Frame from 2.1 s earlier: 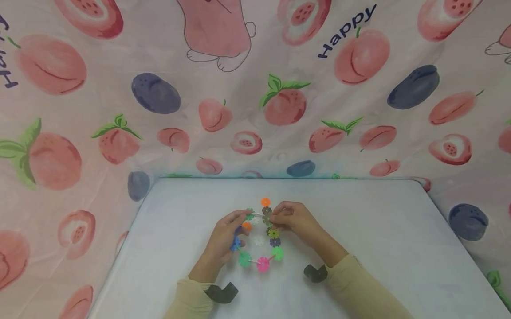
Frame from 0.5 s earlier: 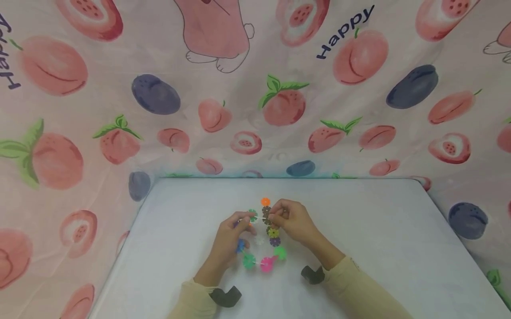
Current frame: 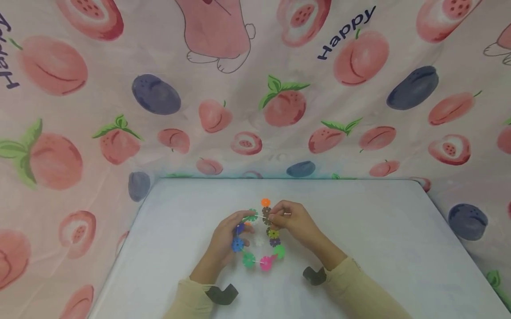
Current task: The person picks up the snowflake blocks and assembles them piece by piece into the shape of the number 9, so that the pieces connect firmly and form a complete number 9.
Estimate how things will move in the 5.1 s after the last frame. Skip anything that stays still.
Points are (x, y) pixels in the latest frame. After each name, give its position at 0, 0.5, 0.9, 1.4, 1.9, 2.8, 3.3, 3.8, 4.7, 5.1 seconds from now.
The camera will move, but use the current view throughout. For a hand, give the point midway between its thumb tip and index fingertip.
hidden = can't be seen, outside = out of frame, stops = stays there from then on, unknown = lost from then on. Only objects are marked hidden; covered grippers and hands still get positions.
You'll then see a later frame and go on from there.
multicolored snowflake block chain: (256, 245) (256, 244) (252, 236) stops
brown snowflake block: (267, 219) (268, 219) (262, 211) (260, 210) (259, 210) (259, 209) (260, 209) (261, 209) (262, 212) (261, 215)
purple snowflake block: (275, 242) (275, 242) hidden hidden hidden (285, 231) (279, 222) (272, 214) (271, 212) (270, 216)
left hand: (250, 212) (249, 212) (244, 208) (242, 207) (241, 207) (241, 207) (242, 206) (242, 206) (247, 210) (251, 215)
right hand: (270, 217) (272, 217) (279, 224) (277, 239) (276, 235) (284, 237) (279, 223) (274, 216) stops

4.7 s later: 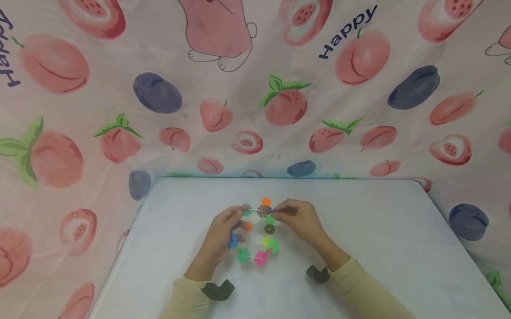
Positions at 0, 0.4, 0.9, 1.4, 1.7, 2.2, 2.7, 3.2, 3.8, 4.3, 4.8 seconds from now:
multicolored snowflake block chain: (252, 237) (253, 236) (255, 236) (253, 234) (250, 231) (255, 231) (264, 239) (268, 241) (265, 242) (262, 247) (261, 242)
brown snowflake block: (263, 211) (262, 214) (260, 214) (259, 215) (255, 209) (259, 205) (256, 212) (257, 213) (256, 215) (256, 217) (249, 216)
purple snowflake block: (271, 211) (271, 215) (271, 217) (271, 216) (271, 212) (268, 211) (265, 210) (266, 210) (265, 210) (264, 214) (258, 213)

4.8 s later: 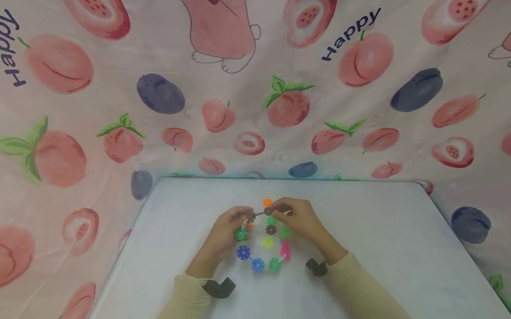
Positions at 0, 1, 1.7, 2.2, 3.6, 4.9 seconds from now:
brown snowflake block: (251, 217) (242, 220) (240, 221) hidden hidden (239, 231)
purple snowflake block: (259, 214) (249, 214) (248, 214) (251, 216) (253, 220) hidden
yellow snowflake block: hidden (288, 216) (282, 219) (271, 215) (261, 220) (251, 216)
right hand: (272, 212) (287, 217) (283, 220) (274, 214) (264, 219) (283, 219)

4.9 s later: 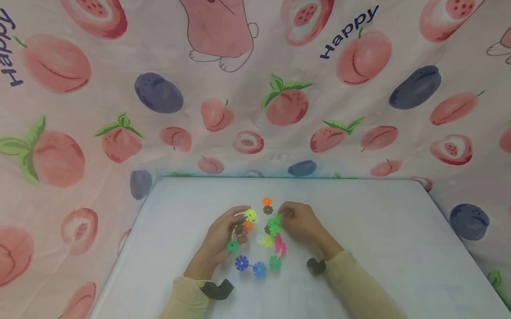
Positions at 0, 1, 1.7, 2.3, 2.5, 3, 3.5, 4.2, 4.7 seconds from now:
light green snowflake block: (278, 217) (264, 216) (261, 218) (260, 222) (260, 223) (255, 218) (250, 213) (254, 221) (254, 221)
right hand: (283, 218) (268, 219) (266, 221) (264, 224) (264, 226) (268, 211) (275, 218) (269, 218) (267, 219)

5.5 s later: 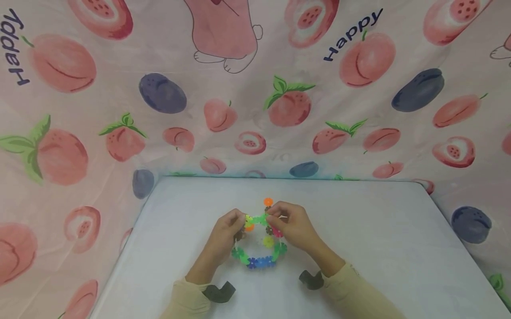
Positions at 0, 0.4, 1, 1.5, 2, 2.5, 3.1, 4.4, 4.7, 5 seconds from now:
multicolored snowflake block chain: (259, 241) (259, 242) (260, 242) (253, 232) (254, 230) (255, 224) (255, 223) (252, 214) (246, 210) (242, 207)
brown snowflake block: (239, 235) (239, 236) (241, 236) (232, 228) (232, 230) hidden hidden (231, 218) (225, 216) (221, 214)
purple snowflake block: hidden hidden hidden hidden hidden hidden hidden (233, 207) (225, 205) (221, 204)
yellow snowflake block: (249, 218) (249, 221) (249, 222) (236, 214) (237, 216) (238, 208) (238, 207) (234, 198) (226, 196) (222, 195)
light green snowflake block: (255, 221) (256, 223) (256, 222) (243, 209) (243, 209) (245, 203) (245, 202) (241, 193) (234, 190) (228, 188)
left hand: (248, 219) (247, 221) (247, 220) (235, 212) (237, 213) (242, 212) (245, 213) (250, 228) (245, 225) (244, 221)
right hand: (267, 218) (267, 219) (267, 219) (269, 217) (271, 215) (273, 210) (273, 208) (278, 204) (280, 213) (279, 220)

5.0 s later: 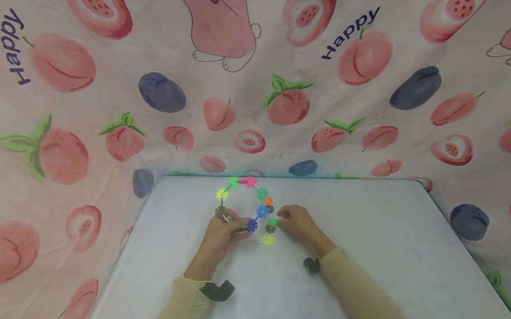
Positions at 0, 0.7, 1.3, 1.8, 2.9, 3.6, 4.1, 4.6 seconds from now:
brown snowflake block: (221, 213) (219, 212) (222, 213) (227, 214) (231, 215) (236, 220) stops
purple snowflake block: (221, 203) (219, 203) (219, 205) (223, 205) (225, 207) (228, 212) (231, 214) (228, 213)
yellow snowflake block: (222, 194) (218, 195) (215, 198) (216, 199) (218, 201) (219, 207) stops
light green snowflake block: (228, 187) (223, 188) (217, 193) (218, 193) (216, 193) (216, 199) stops
white snowflake block: (279, 218) (279, 221) (273, 221) (269, 217) (262, 217) stops
left hand: (244, 219) (241, 217) (247, 214) (253, 218) (255, 217) (258, 219) stops
right hand: (279, 219) (280, 222) (275, 220) (272, 219) (265, 219) stops

